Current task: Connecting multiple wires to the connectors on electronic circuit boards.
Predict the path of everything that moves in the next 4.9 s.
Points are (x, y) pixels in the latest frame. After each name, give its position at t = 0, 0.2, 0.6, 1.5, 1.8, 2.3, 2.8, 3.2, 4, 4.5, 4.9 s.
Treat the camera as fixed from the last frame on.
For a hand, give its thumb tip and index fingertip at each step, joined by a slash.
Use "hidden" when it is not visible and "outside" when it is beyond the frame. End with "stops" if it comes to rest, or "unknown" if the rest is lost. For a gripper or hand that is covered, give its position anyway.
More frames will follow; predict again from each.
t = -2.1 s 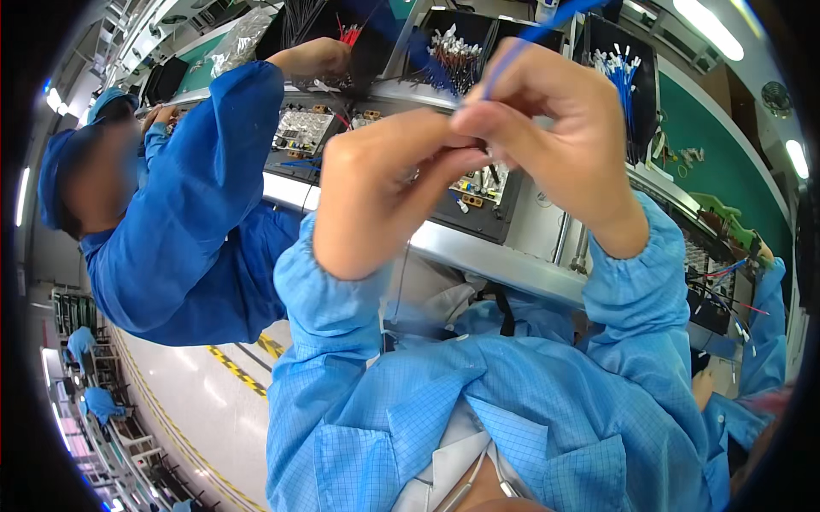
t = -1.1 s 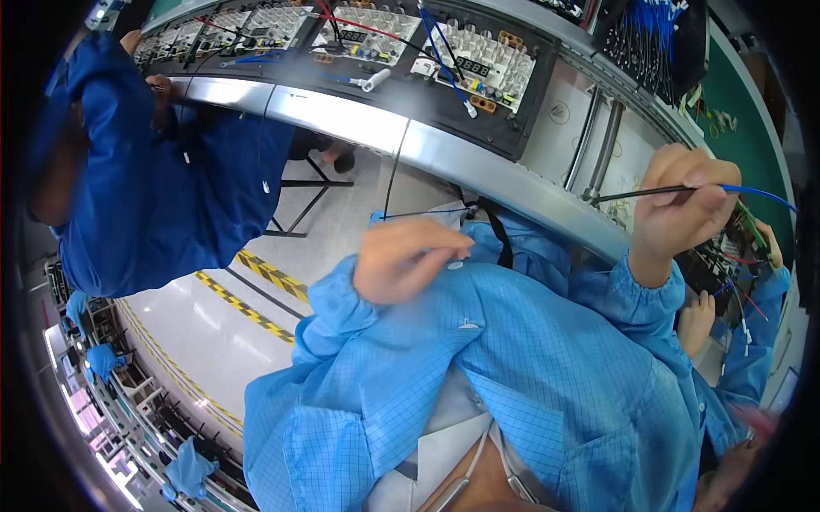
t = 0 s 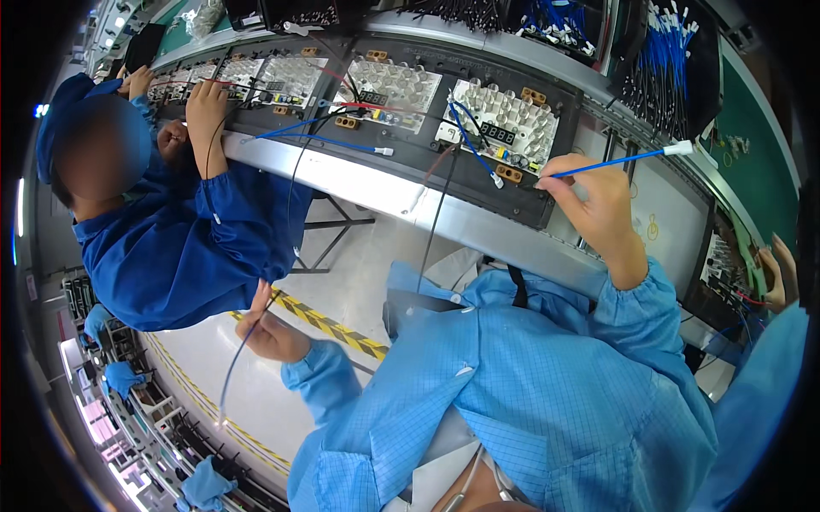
blue wire with white connector: (237, 352) (269, 275) (303, 132) (319, 128) (325, 125) (339, 125) (362, 121) (352, 124) (382, 162) stops
blue wire with white connector: (615, 161) (611, 175) (605, 187) (575, 206) (573, 206) (567, 199) (577, 207) (605, 155) (599, 138) (596, 189) (609, 267)
left hand: (261, 307)/(263, 303) (305, 213)/(299, 212) (330, 115)/(331, 108) (324, 120)/(321, 119) (324, 118)/(320, 118) (332, 117)/(323, 120) (345, 119)/(335, 117) (366, 112)/(364, 106) (351, 177)/(346, 154) (322, 203)/(324, 191) (330, 212)/(333, 197)
right hand: (549, 180)/(550, 175) (539, 190)/(542, 183) (534, 183)/(541, 181) (523, 201)/(528, 198) (518, 202)/(526, 198) (517, 196)/(528, 194) (520, 199)/(527, 197) (563, 155)/(561, 156) (542, 136)/(546, 134) (558, 166)/(563, 162) (590, 215)/(593, 203)

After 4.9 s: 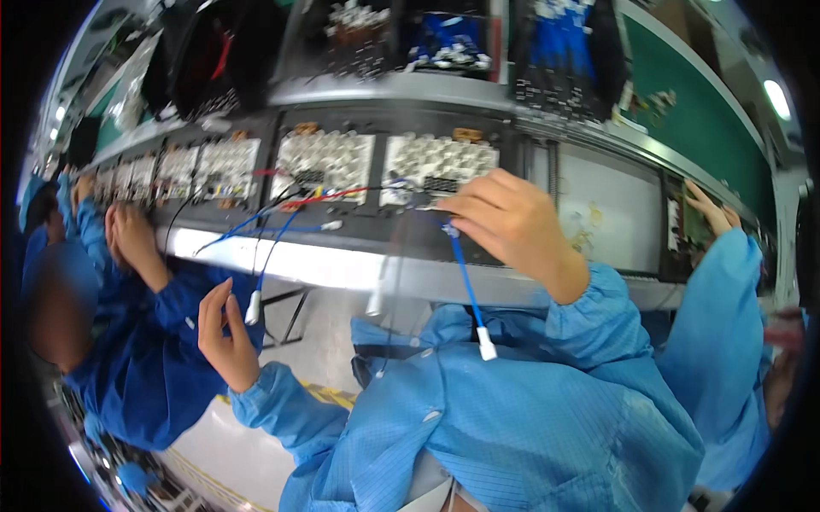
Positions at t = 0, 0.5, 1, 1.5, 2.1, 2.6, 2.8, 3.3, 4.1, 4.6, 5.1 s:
blue wire with white connector: (464, 271) (666, 245) (666, 245) (666, 245) (666, 245) (666, 245) (666, 245) (666, 245) (666, 245) (666, 245) hidden
black tray with two circuit boards: (379, 173) (379, 173) (390, 176) (419, 171) (461, 174) (531, 208) stops
left hand: (228, 299)/(227, 285) (253, 265)/(251, 233) (282, 246)/(261, 213) (290, 243)/(271, 211) (324, 239)/(316, 209) (372, 243)/(367, 211) (391, 247)/(384, 211) (396, 278)/(403, 250) (427, 313)/(433, 292) (332, 250)/(332, 230) (250, 247)/(241, 238)
right hand: (464, 218)/(456, 206) (522, 190)/(517, 173) (509, 201)/(503, 197) (536, 203)/(527, 197) (578, 212)/(581, 189) (607, 233)/(605, 235) (597, 240)/(598, 245) (619, 266)/(619, 266) (628, 309)/(631, 303) (721, 414)/(726, 380) (294, 41)/(342, 33)

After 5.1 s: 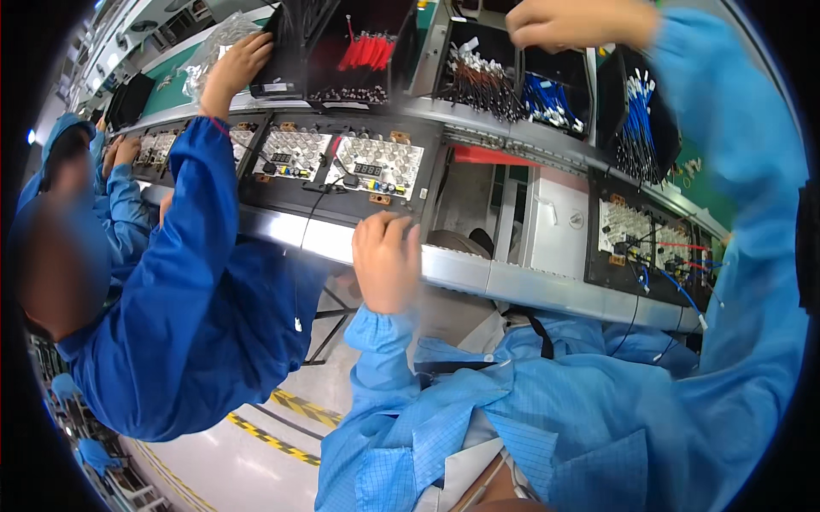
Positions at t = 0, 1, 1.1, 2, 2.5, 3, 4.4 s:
brown wire with white connector: hidden hidden hidden outside (231, 302) (377, 87) (438, 167)
brown wire with white connector: hidden hidden hidden outside (266, 296) (189, 390) (237, 425)
left hand: (413, 232)/(404, 220) (425, 247)/(420, 240) (423, 247)/(418, 242) (390, 345)/(349, 311) (388, 338)/(387, 332) (244, 342)/(249, 337) (251, 363)/(247, 355)
right hand: (526, 71)/(560, 84) (470, 56)/(487, 62) (467, 43)/(483, 50) (274, 125)/(300, 107) (338, 376)/(345, 328) (357, 145)/(368, 147) (404, 211)/(404, 198)

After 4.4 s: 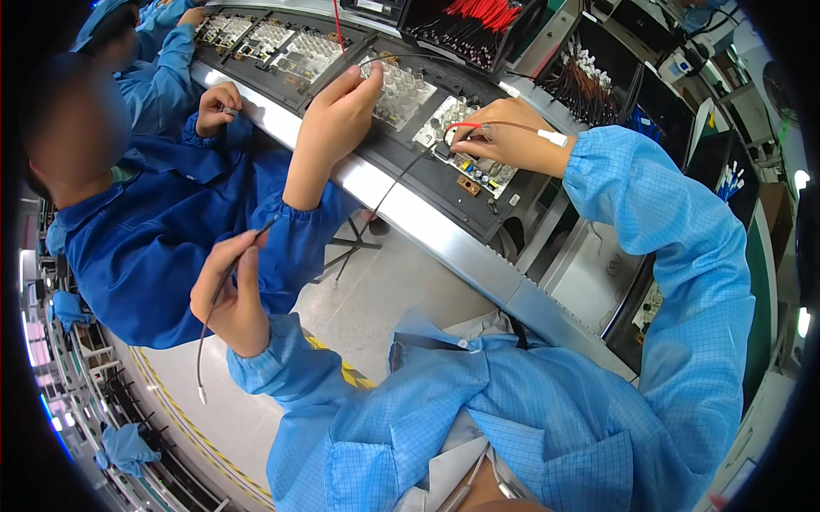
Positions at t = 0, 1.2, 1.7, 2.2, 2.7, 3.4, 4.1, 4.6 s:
brown wire with white connector: (510, 125) (460, 172) (471, 166) stops
brown wire with white connector: (211, 307) (338, 86) (326, 91) (332, 116) (383, 80) (328, 104) (348, 96) hidden
forked blue wire with ring terminal: hidden hidden hidden hidden hidden hidden (659, 77) (691, 43)
forked blue wire with ring terminal: hidden hidden hidden hidden hidden hidden (670, 80) (696, 53)
left hand: (251, 245)/(250, 235) (357, 97)/(357, 92) (352, 100)/(352, 95) (357, 101)/(358, 97) (396, 79)/(402, 75) (361, 102)/(359, 98) (364, 103)/(359, 79) (317, 199)/(312, 183)
right hand: (458, 153)/(462, 141) (459, 169)/(459, 155) (532, 106)/(528, 87) (663, 62)/(665, 61) (665, 143)/(657, 145) (634, 104)/(641, 111) (672, 67)/(674, 80) (698, 43)/(696, 57)

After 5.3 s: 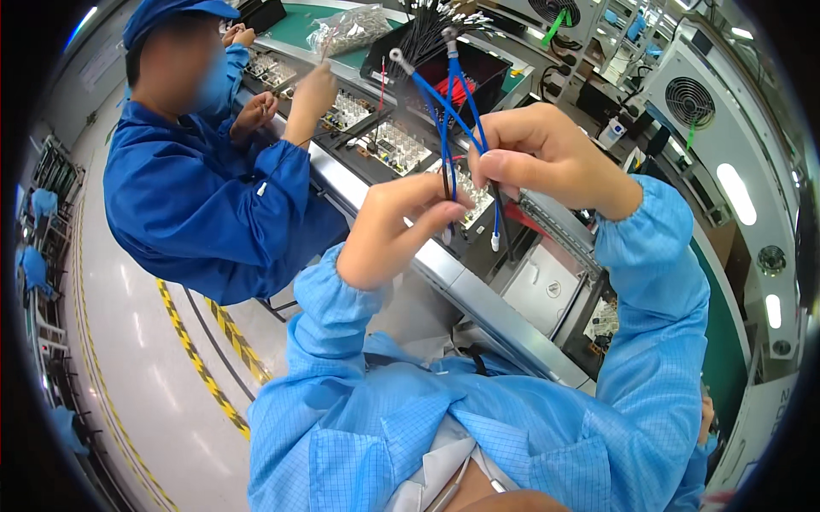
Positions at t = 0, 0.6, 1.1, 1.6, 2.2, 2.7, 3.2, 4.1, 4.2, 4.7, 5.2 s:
forked blue wire with ring terminal: (446, 128) (383, 115) (360, 148) (308, 222) (339, 220) (397, 295) (380, 187) (332, 197) (331, 209) (332, 251) (367, 97)
forked blue wire with ring terminal: (446, 105) (435, 106) (455, 125) (409, 173) (399, 164) (535, 132) (693, 133) (525, 205) (522, 206) stops
left hand: (457, 212)/(462, 202) (409, 188)/(416, 172) (356, 198)/(352, 193) (293, 207)/(288, 189) (335, 224)/(332, 215) (367, 284)/(373, 259) (309, 211)/(328, 196) (313, 216)/(325, 223) (308, 214)/(318, 220) (298, 208)/(300, 207) (365, 120)/(367, 112)
right hand: (484, 165)/(488, 183) (480, 168)/(484, 158) (525, 147)/(516, 133) (514, 204)/(481, 185) (504, 182)/(462, 156) (596, 46)/(571, 40) (634, 149)/(623, 159) (506, 202)/(507, 196) (506, 204)/(507, 198) stops

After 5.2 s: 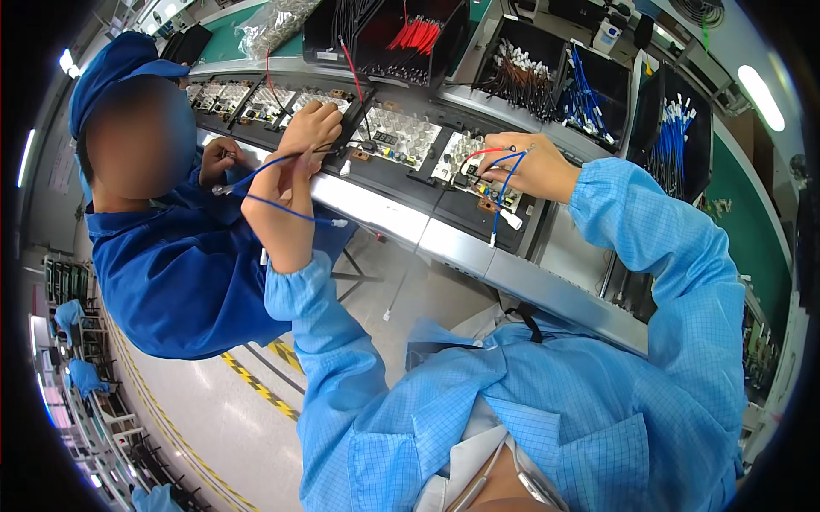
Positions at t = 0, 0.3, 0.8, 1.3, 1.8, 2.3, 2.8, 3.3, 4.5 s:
forked blue wire with ring terminal: (250, 186) (290, 133) (335, 139) (347, 138) (370, 141) (357, 140) (370, 124) stops
forked blue wire with ring terminal: (511, 166) (500, 164) (497, 164) (498, 163) (494, 166) (495, 173) (496, 162) stops
left hand: (302, 156)/(302, 147) (332, 123)/(330, 114) (359, 135)/(361, 132) (366, 138)/(365, 140) (378, 142)/(372, 143) (360, 166)/(361, 152) (385, 175)/(383, 183) (389, 165)/(391, 173) (385, 187)/(387, 183)
right hand: (489, 180)/(491, 172) (486, 172)/(485, 164) (484, 180)/(483, 170) (485, 181)/(486, 170) (485, 184)/(487, 174) (509, 170)/(511, 163) (491, 211)/(497, 218) (515, 201)/(504, 192) (661, 125)/(672, 138)

